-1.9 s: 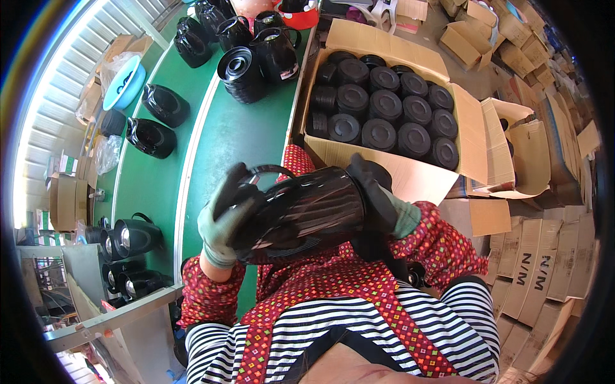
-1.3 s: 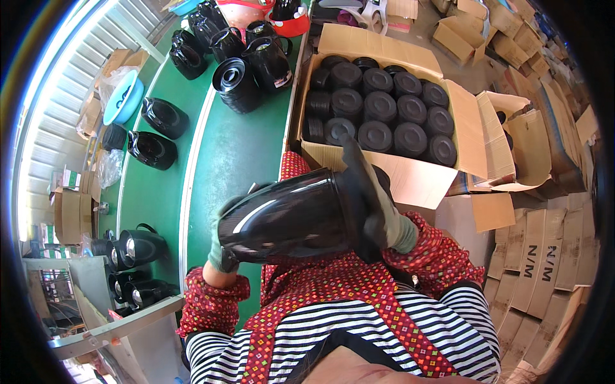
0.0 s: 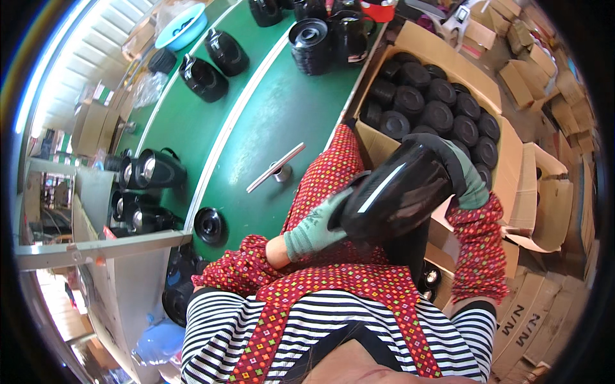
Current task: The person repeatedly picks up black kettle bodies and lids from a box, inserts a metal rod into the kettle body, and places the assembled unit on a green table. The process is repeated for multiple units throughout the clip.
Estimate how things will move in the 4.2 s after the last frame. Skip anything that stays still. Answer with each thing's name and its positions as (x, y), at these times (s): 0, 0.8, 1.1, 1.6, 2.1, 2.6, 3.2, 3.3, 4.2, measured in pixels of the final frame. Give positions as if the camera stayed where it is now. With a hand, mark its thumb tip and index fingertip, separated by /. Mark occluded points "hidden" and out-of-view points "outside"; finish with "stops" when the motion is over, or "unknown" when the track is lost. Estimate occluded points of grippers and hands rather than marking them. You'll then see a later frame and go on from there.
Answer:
black kettle body: (396, 195) (369, 193) (369, 193) (369, 193) (369, 193) (369, 193) (369, 193) (373, 199) (201, 105)
metal T-handle wrench: (278, 169) (321, 134) (376, 146) (380, 151) (382, 150) (377, 150) (353, 131) (316, 134) (284, 155)
round black base lid: (437, 158) (371, 164) (371, 164) (371, 164) (371, 164) (371, 164) (371, 164) (376, 172) hidden
left hand: (348, 230)/(352, 189) (289, 169)/(299, 134) (350, 161)/(367, 121) (429, 211)/(433, 189) (388, 153)/(385, 124) (363, 156)/(373, 146) (328, 138)/(331, 126) (297, 142)/(297, 136) (203, 117)/(204, 119)
right hand: (426, 157)/(410, 142) (356, 138)/(335, 106) (369, 143)/(364, 126) (365, 155)/(355, 148) (380, 184)/(379, 157) (388, 179)/(388, 141) (376, 204)/(379, 146) (370, 216)/(377, 166) (326, 159)/(326, 144)

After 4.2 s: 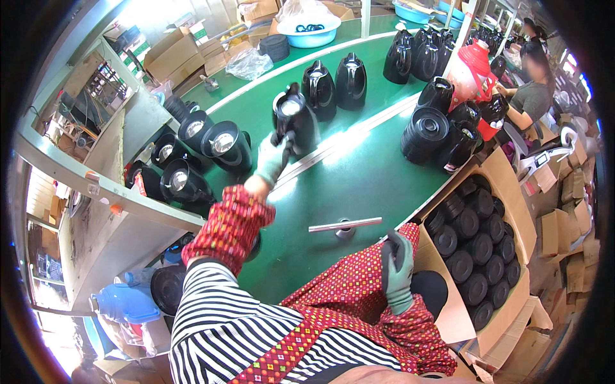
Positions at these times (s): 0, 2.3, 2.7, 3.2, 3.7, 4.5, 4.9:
black kettle body: (296, 123) (290, 105) stops
black kettle body: (227, 148) (367, 249) (392, 262) (403, 274) (401, 285) (404, 292) (405, 300)
round black base lid: (459, 268) (455, 261) (446, 278) (450, 288) (445, 299) (439, 309) (440, 315)
left hand: (291, 134)/(288, 135) (366, 268)/(379, 249) (366, 273)/(379, 251) (378, 265)/(383, 231) (375, 274)/(374, 244) (381, 274)/(402, 245) (383, 281)/(401, 261)
right hand: (385, 248)/(391, 234) (440, 260)/(461, 246) (440, 294)/(463, 253) (455, 289)/(452, 256) (436, 308)/(461, 264) (455, 282)/(429, 261) (444, 298)/(436, 274)

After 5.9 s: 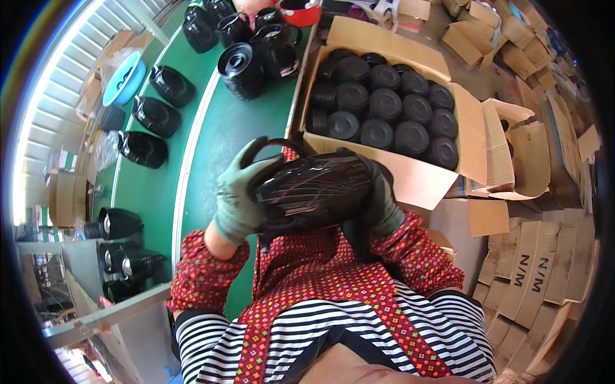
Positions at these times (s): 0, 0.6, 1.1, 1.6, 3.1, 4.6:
black kettle body: (309, 194) (342, 226) (329, 204) stops
metal T-handle wrench: hidden (241, 188) (270, 162) hidden (331, 162) (317, 176)
round black base lid: (373, 188) (336, 185) (325, 176) stops
left hand: (282, 188)/(277, 159) (244, 213)/(227, 178) (254, 196)/(254, 160) (340, 190)/(350, 177) (322, 186)/(326, 161) (295, 176)/(298, 157)
right hand: (365, 165)/(346, 150) (314, 178)/(331, 174) (291, 156)/(271, 136) (315, 173)/(306, 151) (324, 123)/(316, 128) (327, 146)/(335, 148)

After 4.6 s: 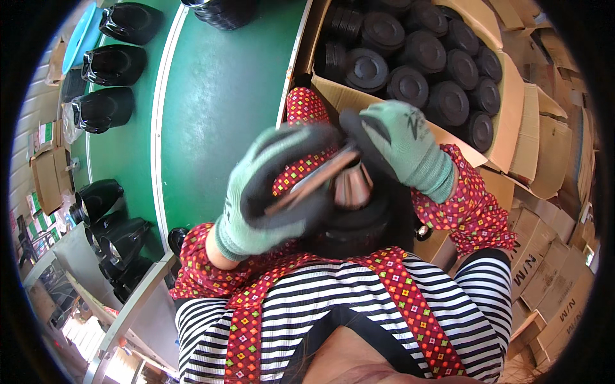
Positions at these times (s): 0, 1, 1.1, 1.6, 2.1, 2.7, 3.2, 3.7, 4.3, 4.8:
black kettle body: (351, 230) (236, 183) (186, 165) (99, 144) (99, 133) stops
black kettle body: (99, 199) (99, 199) (99, 199) (99, 199) (96, 197) (174, 211) (310, 209) (262, 162) (274, 189) (289, 206)
metal T-handle wrench: (336, 175) (203, 155) stops
round black base lid: (407, 87) (407, 87) (407, 87) (407, 87) (407, 87) (407, 87) (407, 87) (410, 84) (362, 198) (378, 174)
left hand: (306, 193)/(310, 154) (247, 248)/(226, 225) (198, 231)/(194, 218) (101, 140)/(107, 146) (101, 182)/(93, 196) (200, 244)/(184, 234) (279, 237)/(266, 153) (268, 203)/(251, 154) (275, 193)/(259, 155) (242, 201)/(217, 179)
right hand: (355, 126)/(364, 122) (312, 71)/(267, 82) (267, 107)/(253, 99) (258, 173)/(246, 150) (256, 173)/(245, 157) (178, 180)/(187, 126) (389, 202)/(342, 178) (384, 94)/(398, 63) (356, 234)/(361, 111) (379, 141)/(341, 123)

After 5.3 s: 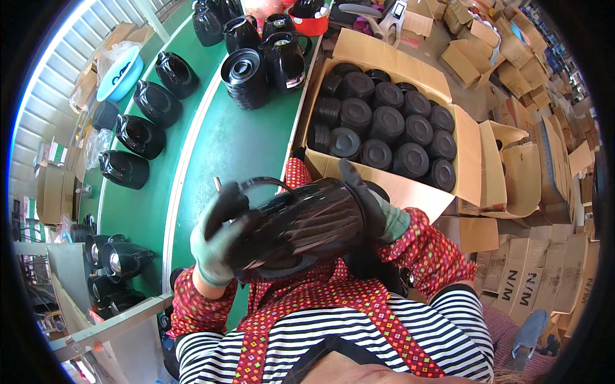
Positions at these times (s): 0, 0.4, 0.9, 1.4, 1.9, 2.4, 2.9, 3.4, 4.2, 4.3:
black kettle body: (298, 228) (299, 229) (289, 218) (285, 225) (339, 215) (339, 246) (341, 224) stops
metal T-handle wrench: (218, 184) (218, 184) (218, 184) (218, 184) (218, 184) (229, 209) (312, 195) (329, 194) hidden hidden
round black base lid: (365, 209) (366, 210) (361, 209) (344, 213) (397, 187) (340, 210) (332, 203) stops
left hand: (263, 232)/(242, 200) (263, 229)/(250, 202) (255, 215)/(251, 195) (277, 226)/(279, 201) (299, 237)/(294, 206) (239, 228)/(216, 207) (286, 216)/(285, 171) (386, 233)/(390, 200) (343, 198)/(341, 161) (338, 213)/(334, 168)
right hand: (347, 169)/(318, 174) (350, 167)/(316, 174) (373, 198)/(342, 161) (351, 264)/(334, 184) (393, 165)/(367, 153) (322, 209)/(316, 203) (310, 173)/(296, 158) (322, 203)/(312, 189) (339, 218)/(338, 188) (337, 219)/(336, 187)

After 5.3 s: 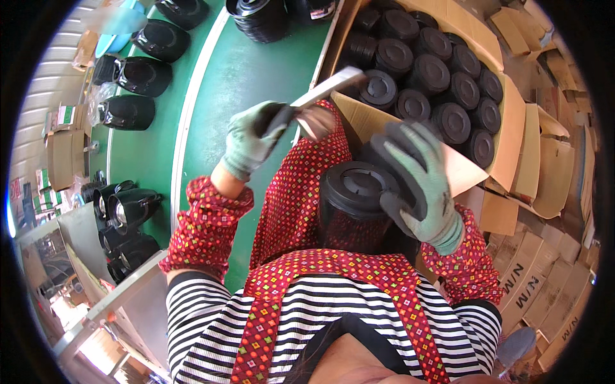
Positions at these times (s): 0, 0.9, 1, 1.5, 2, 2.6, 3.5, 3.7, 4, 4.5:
black kettle body: (354, 213) (180, 147) (149, 119) (150, 106) stops
black kettle body: (134, 209) (134, 209) (134, 209) (134, 209) (127, 192) (295, 187) (282, 153) (280, 149) (279, 168) (273, 200)
metal T-handle wrench: (315, 104) (240, 156) stops
round black base lid: hidden hidden hidden hidden hidden hidden hidden (414, 43) (382, 97) (330, 195)
left hand: (278, 123)/(281, 112) (195, 187)/(195, 169) (166, 138)/(169, 135) (147, 164)/(120, 178) (153, 201)/(142, 205) (235, 175)/(235, 145) (273, 182)/(279, 158) (273, 186)/(279, 159) (292, 197)/(301, 167) (289, 204)/(291, 172)
right hand: (377, 199)/(377, 142) (293, 102)/(285, 95) (288, 120)/(282, 112) (305, 127)/(293, 125) (238, 169)/(235, 139) (352, 190)/(321, 118) (394, 61)/(397, 36) (400, 49)/(407, 25) (385, 123)/(384, 57) (324, 240)/(318, 136)

